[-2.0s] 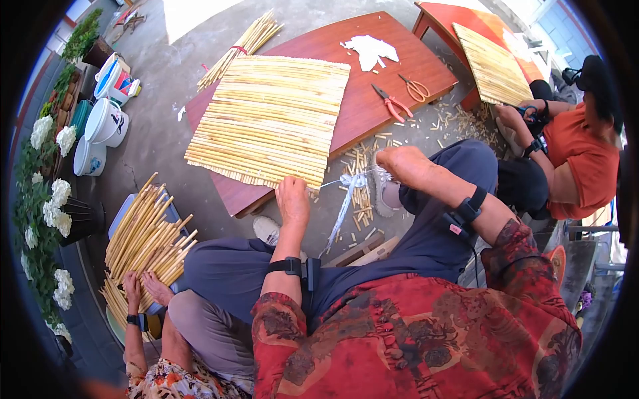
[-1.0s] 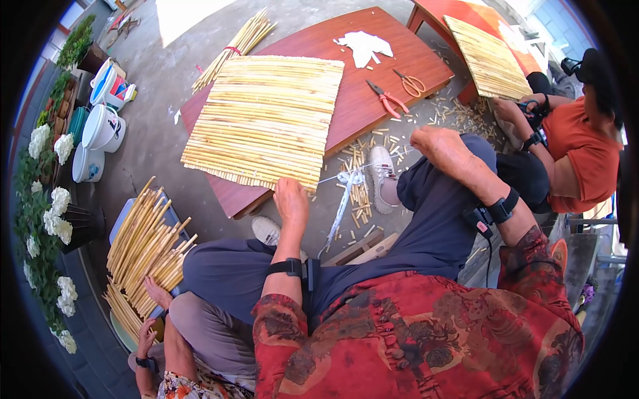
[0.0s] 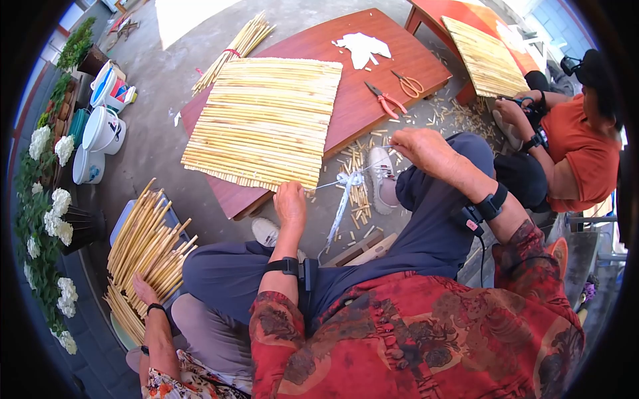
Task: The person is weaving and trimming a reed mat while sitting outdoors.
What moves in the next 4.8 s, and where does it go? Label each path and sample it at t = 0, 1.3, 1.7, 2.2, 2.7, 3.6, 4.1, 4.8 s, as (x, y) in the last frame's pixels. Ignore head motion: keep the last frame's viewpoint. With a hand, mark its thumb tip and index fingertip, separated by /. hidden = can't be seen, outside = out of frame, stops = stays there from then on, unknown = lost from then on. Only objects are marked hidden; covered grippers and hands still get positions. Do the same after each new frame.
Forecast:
white string with needle: (354, 173) (361, 169) (360, 168) (358, 159) (355, 159) (331, 178) (299, 187) (317, 197)
left hand: (302, 189)/(299, 190) (298, 198)/(299, 184) (297, 209)/(302, 187) (298, 211)/(301, 187) (294, 204)/(292, 189) (306, 200)/(303, 185) (303, 179)/(307, 186) (298, 186)/(305, 186)
right hand: (399, 148)/(398, 144) (407, 143)/(409, 140) (406, 140)/(406, 135) (400, 126)/(400, 123) (395, 124)/(396, 124) (343, 155)/(340, 158) (299, 172)/(293, 175) (362, 213)/(361, 206)

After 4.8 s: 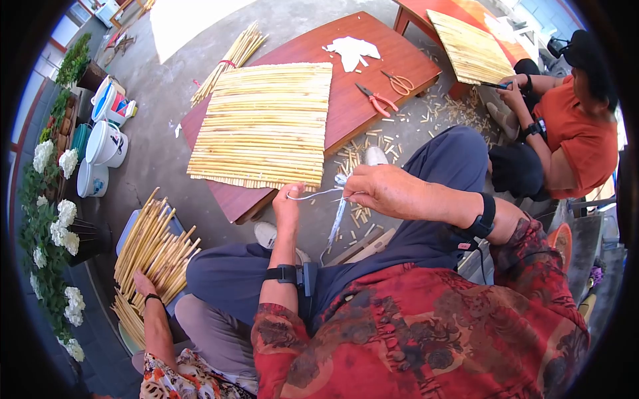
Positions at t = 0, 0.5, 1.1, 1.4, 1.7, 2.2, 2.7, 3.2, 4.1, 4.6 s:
white string with needle: (313, 195) (311, 206) (301, 180) (298, 183) (299, 184) (298, 180) (303, 176) (316, 206) (314, 162) (320, 167)
left hand: (296, 187)/(303, 187) (285, 190)/(293, 191) (281, 162)/(294, 172) (283, 161)/(294, 175) (282, 161)/(293, 175) (277, 157)/(288, 172) (286, 163)/(291, 173) (272, 204)/(279, 202) (296, 180)/(303, 183) (288, 183)/(296, 186)
right hand: (354, 205)/(353, 199) (347, 220)/(347, 217) (305, 199)/(316, 199) (300, 195)/(309, 199) (299, 195)/(307, 199) (299, 187)/(305, 190) (313, 185)/(319, 180) (341, 205)/(332, 200) (331, 116)/(330, 123) (341, 120)/(339, 120)

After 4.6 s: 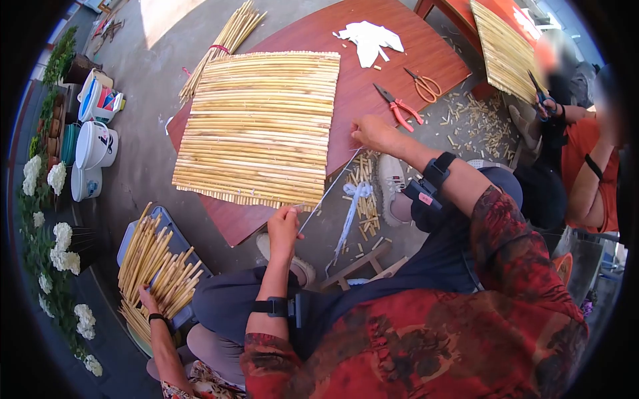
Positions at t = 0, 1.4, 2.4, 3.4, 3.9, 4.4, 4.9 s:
orange-handled scissors: (423, 86) (390, 94) (332, 218) (329, 202) (418, 84) (412, 90) (418, 89)
white string with needle: (329, 191) hidden (308, 211) hidden hidden (280, 230) (290, 234)
left hand: (292, 208)/(301, 210) (302, 214)/(302, 216) (300, 217)/(303, 211) (294, 220)/(303, 209) (282, 202)/(291, 190) (247, 219)/(257, 201) (246, 301)/(257, 254)
right hand: (356, 134)/(354, 131) (378, 105)/(373, 83) (316, 220)/(321, 221) (316, 206)/(318, 201) (419, 85)/(423, 86) (414, 88)/(419, 84) (307, 274)/(287, 262)

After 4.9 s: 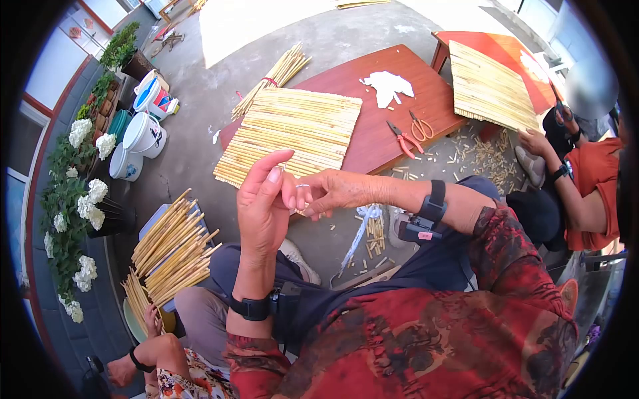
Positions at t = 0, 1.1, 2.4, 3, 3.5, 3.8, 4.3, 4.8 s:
white string with needle: (302, 187) (346, 151) (367, 111) (354, 116) (357, 131) stops
left hand: (270, 169)/(283, 149) (276, 192)/(285, 188) (298, 173)/(302, 172) (307, 173)/(309, 177) (309, 175)/(309, 176) (309, 175)/(309, 176) (302, 170)/(301, 170) (306, 169)/(306, 170)
right hand: (307, 217)/(296, 211) (397, 91)/(395, 90) (402, 75)/(401, 72) (382, 127)/(375, 121) (379, 130)/(374, 122) (376, 155)/(371, 151) (388, 95)/(391, 88) (395, 87)/(395, 88)

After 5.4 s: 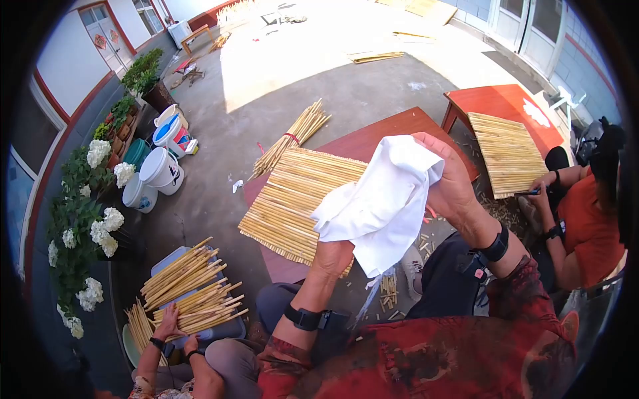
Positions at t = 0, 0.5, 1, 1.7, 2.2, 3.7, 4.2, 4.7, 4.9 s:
white cloth: (384, 202) (380, 300) (391, 347) outside outside (341, 277) (305, 295) (302, 391) outside
left hand: (340, 207)/(356, 193) (349, 285)/(357, 257) unknown
right hand: (421, 140)/(405, 139) (406, 308)/(372, 270) unknown

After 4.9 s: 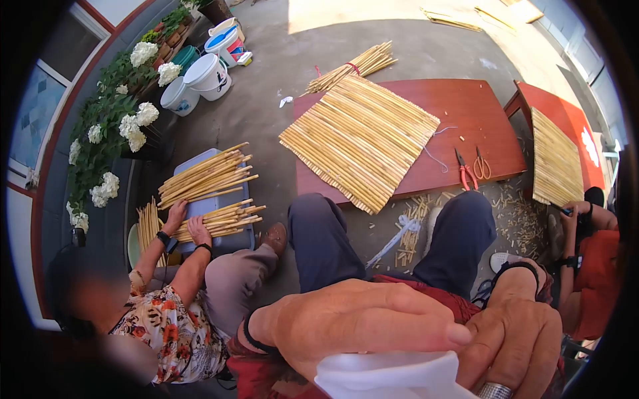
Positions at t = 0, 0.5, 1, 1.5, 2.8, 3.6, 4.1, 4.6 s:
white cloth: (389, 377) (416, 343) (415, 340) (387, 358) (427, 167) (428, 161) (426, 151) (389, 195)
left hand: (445, 393)/(452, 330) (396, 391)/(408, 362) (413, 362)/(431, 331) (410, 333)/(420, 318) (360, 145)/(376, 137) (431, 214)/(434, 191) (392, 159)/(403, 154) (379, 180)/(383, 170)
right hand: outside outside outside outside (469, 174)/(451, 145) (437, 125)/(429, 134) (451, 125)/(431, 121) (390, 188)/(382, 172)

